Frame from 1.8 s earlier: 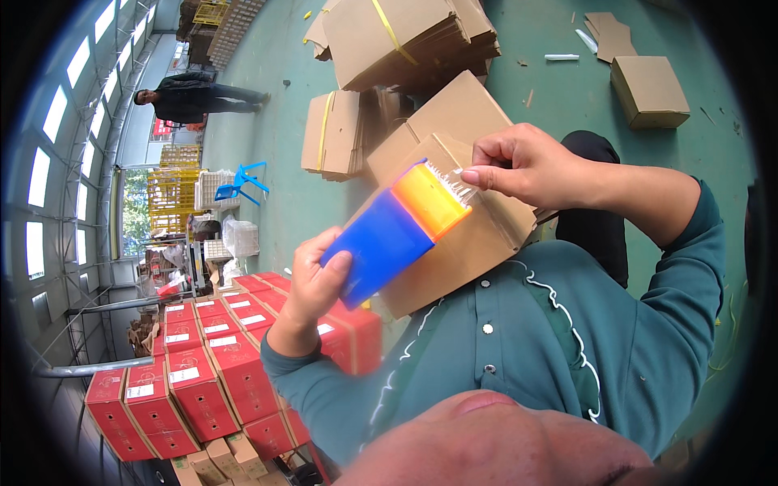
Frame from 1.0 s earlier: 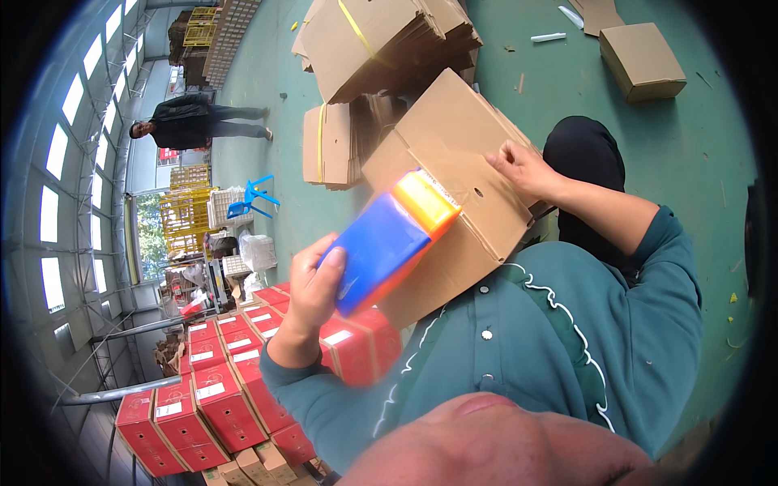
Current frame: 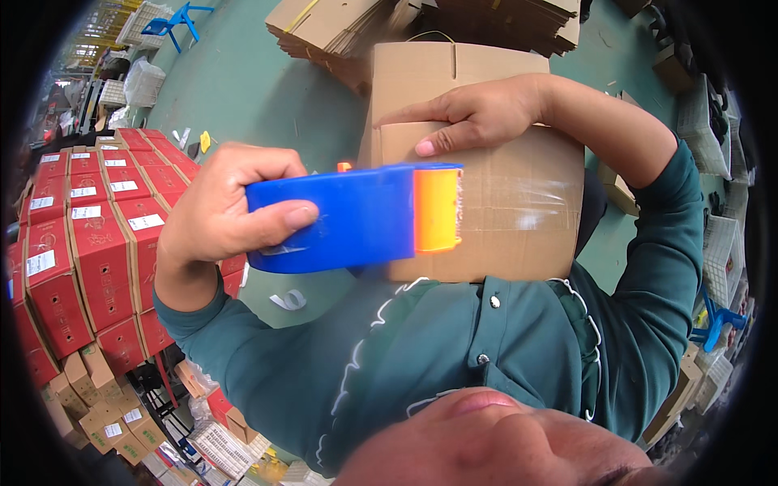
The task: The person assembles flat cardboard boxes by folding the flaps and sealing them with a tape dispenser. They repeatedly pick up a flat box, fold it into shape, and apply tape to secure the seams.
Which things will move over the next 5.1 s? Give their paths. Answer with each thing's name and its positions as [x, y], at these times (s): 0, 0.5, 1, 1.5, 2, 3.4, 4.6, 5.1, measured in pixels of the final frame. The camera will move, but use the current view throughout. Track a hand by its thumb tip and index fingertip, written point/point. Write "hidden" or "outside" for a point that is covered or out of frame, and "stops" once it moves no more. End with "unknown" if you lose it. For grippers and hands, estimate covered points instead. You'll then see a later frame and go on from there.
blue and orange tape dispenser: [359, 216] [316, 213] [304, 217] [389, 179] [374, 186] [405, 63] [521, 38] [333, 99]
brown cardboard box: [480, 200] [471, 190] [474, 188] [478, 185] [471, 183] [523, 185] [608, 34] [608, 34]
brown cardboard box: [456, 70] [456, 70] [456, 70] [456, 70] [456, 70] [456, 70] [456, 70] [444, 111]
left hand: [313, 215]/[297, 211] [261, 219]/[271, 209] [255, 226]/[257, 217] [338, 192]/[353, 185] [335, 195]/[335, 198] [422, 100]/[408, 90] [542, 97]/[522, 60] [355, 107]/[338, 109]
right hand: [414, 156]/[387, 129] [468, 202]/[382, 120] [479, 203]/[386, 116] [448, 190]/[411, 148] [431, 204]/[412, 181] [514, 254]/[552, 144] [615, 179]/[614, 166] [517, 99]/[534, 91]

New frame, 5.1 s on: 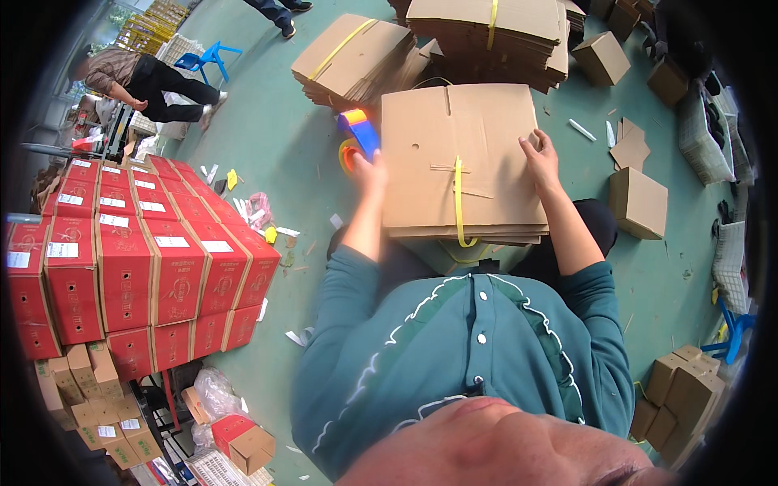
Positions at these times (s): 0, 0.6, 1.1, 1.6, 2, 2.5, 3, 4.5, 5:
blue and orange tape dispenser: [357, 140] [272, 123] [324, 54] [417, 110] [403, 121] stops
brown cardboard box: [459, 156] [483, 128] [491, 134] [510, 162] [489, 172] [485, 165] [504, 160] [497, 179] [496, 190]
left hand: [377, 148]/[361, 150] [316, 142]/[309, 123] [336, 85]/[339, 72] [418, 139]/[421, 119] [303, 123]/[314, 98] [470, 206]/[450, 181] [488, 214]/[449, 213] [503, 104]/[527, 99] [496, 179]/[529, 174]
right hand: [521, 136]/[537, 128] [608, 130]/[623, 98] [589, 147]/[594, 141] [624, 179]/[614, 162] [590, 161]/[570, 145] [571, 139]/[545, 103] [587, 152]/[559, 84] [519, 273]/[512, 209] [523, 274]/[504, 221]

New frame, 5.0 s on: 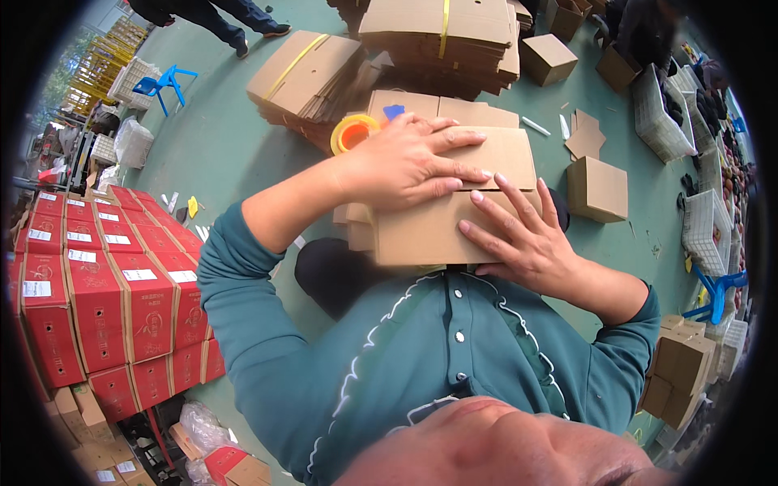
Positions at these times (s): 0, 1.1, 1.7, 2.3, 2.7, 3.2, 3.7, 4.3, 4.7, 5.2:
blue and orange tape dispenser: [362, 130] [362, 130] [362, 130] [364, 130] [333, 75] [456, 169] [448, 180] [450, 188] [437, 182] [444, 189]
brown cardboard box: [452, 194] [454, 192] [450, 179] [456, 190] [446, 185] [455, 200] [494, 214] [492, 208] [492, 208] [447, 217]
left hand: [451, 184]/[483, 175] [439, 157]/[447, 137] [427, 129]/[432, 125] [378, 146]/[369, 129] [282, 72]/[316, 58] [408, 151]/[419, 134] [403, 168]/[412, 141] [418, 186]/[418, 148] [413, 177]/[416, 134] [424, 180]/[431, 140]
right hand: [489, 272]/[463, 223] [492, 264]/[461, 219] [491, 242]/[463, 205] [498, 238]/[470, 204] [493, 234]/[470, 194] [489, 232]/[482, 190] [510, 152]/[506, 181] [518, 171]/[524, 188] [538, 162]/[543, 180] [483, 182]/[473, 196]

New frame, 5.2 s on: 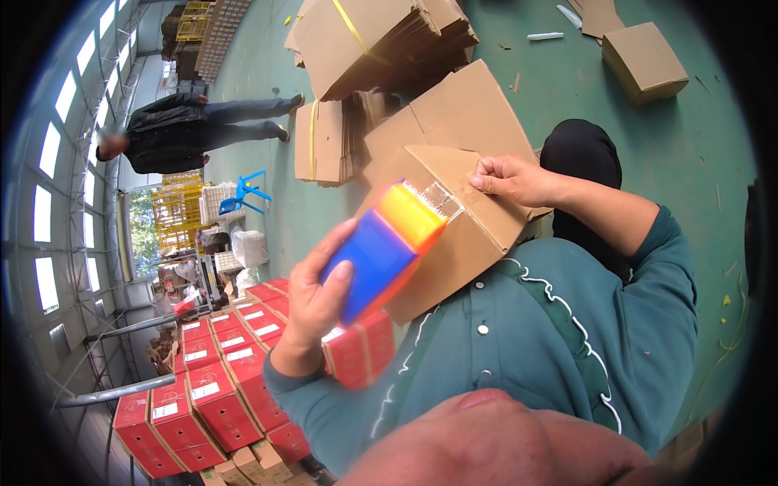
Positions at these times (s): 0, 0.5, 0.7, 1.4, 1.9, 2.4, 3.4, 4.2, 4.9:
blue and orange tape dispenser: [382, 252] [386, 256] [390, 260] [383, 295] [337, 326] [386, 285] [381, 179] stops
brown cardboard box: [456, 231] [456, 239] [451, 245] [461, 249] [441, 248] [438, 245] [460, 206] [474, 189] [459, 184]
left hand: [348, 266]/[349, 221] [348, 271]/[350, 226] [351, 276]/[353, 233] [367, 306]/[368, 260] [329, 338]/[330, 310] [385, 290]/[394, 267] [406, 171]/[390, 151] [357, 189]/[348, 175] [388, 269]/[399, 249]
right hand: [468, 180]/[478, 192] [477, 221]/[476, 178] [485, 264]/[491, 224] [376, 273]/[351, 263] [372, 267]/[353, 250] [409, 276]/[349, 244] [430, 306]/[374, 222] [505, 271]/[449, 203] [519, 234]/[491, 179]

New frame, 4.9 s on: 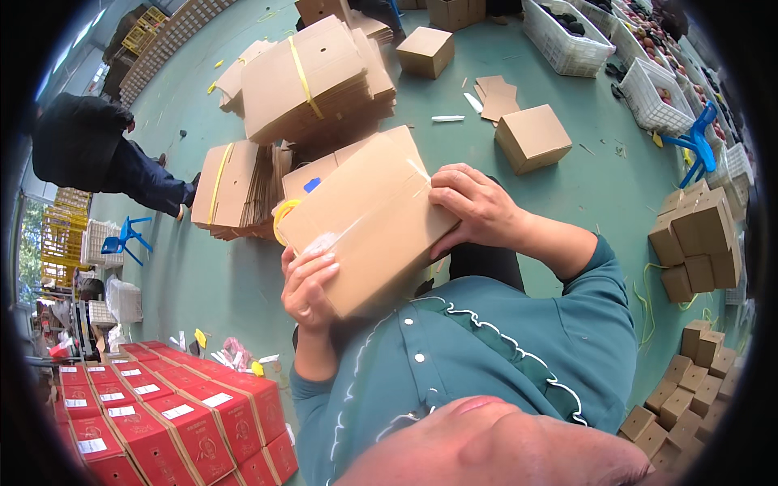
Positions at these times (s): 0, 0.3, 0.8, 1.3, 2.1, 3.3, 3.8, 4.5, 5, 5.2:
blue and orange tape dispenser: [293, 209] [293, 209] [293, 209] [293, 209] [293, 209] [297, 230] [298, 236] [254, 252] [276, 222] [274, 225]
brown cardboard box: [368, 225] [365, 224] [459, 18] [469, 24] stops
brown cardboard box: [346, 162] [346, 162] [346, 162] [346, 162] [346, 162] [368, 206] [376, 214] [364, 236] [332, 162] [343, 181]
left hand: [322, 277]/[332, 260] [333, 274]/[333, 247] [445, 114]/[423, 73] [437, 155]/[435, 130] [417, 170]/[419, 160] [327, 235]/[306, 216] [328, 240]/[306, 218] [281, 248]/[247, 238] [302, 228]/[284, 209] [299, 242]/[280, 216]
right hand: [444, 244]/[429, 189] [439, 243]/[422, 168] [559, 53]/[594, 46] [460, 163]/[439, 137] [428, 172]/[415, 162] [376, 141]/[382, 133] [393, 160]/[402, 140] [404, 170]/[420, 148] [476, 106]/[438, 77] [463, 135]/[421, 108]

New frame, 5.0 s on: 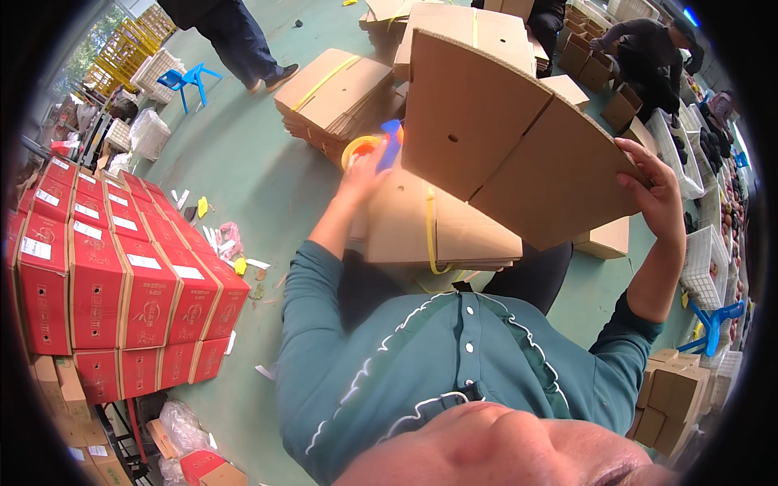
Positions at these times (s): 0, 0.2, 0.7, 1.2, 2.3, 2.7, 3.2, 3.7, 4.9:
blue and orange tape dispenser: [373, 149] [370, 151] [405, 162] stops
brown cardboard box: [517, 140] [513, 160] [507, 187] [520, 185] [512, 249] [509, 244] [510, 254] [504, 249] [517, 252]
left hand: [388, 170]/[384, 144] [378, 180]/[378, 146] [480, 137]/[482, 104] [498, 147]/[497, 145] [506, 284]/[497, 274] [511, 207]/[534, 198] [534, 213]/[540, 192] [517, 233]/[538, 192] [471, 211]/[484, 189]
right hand: [622, 180]/[615, 143] [600, 192]/[591, 154] [581, 218]/[571, 193] [587, 192]/[574, 158] [572, 337]/[547, 297] [542, 275]/[539, 248] [531, 312]/[535, 258] [528, 310]/[515, 266] [543, 281]/[534, 262]

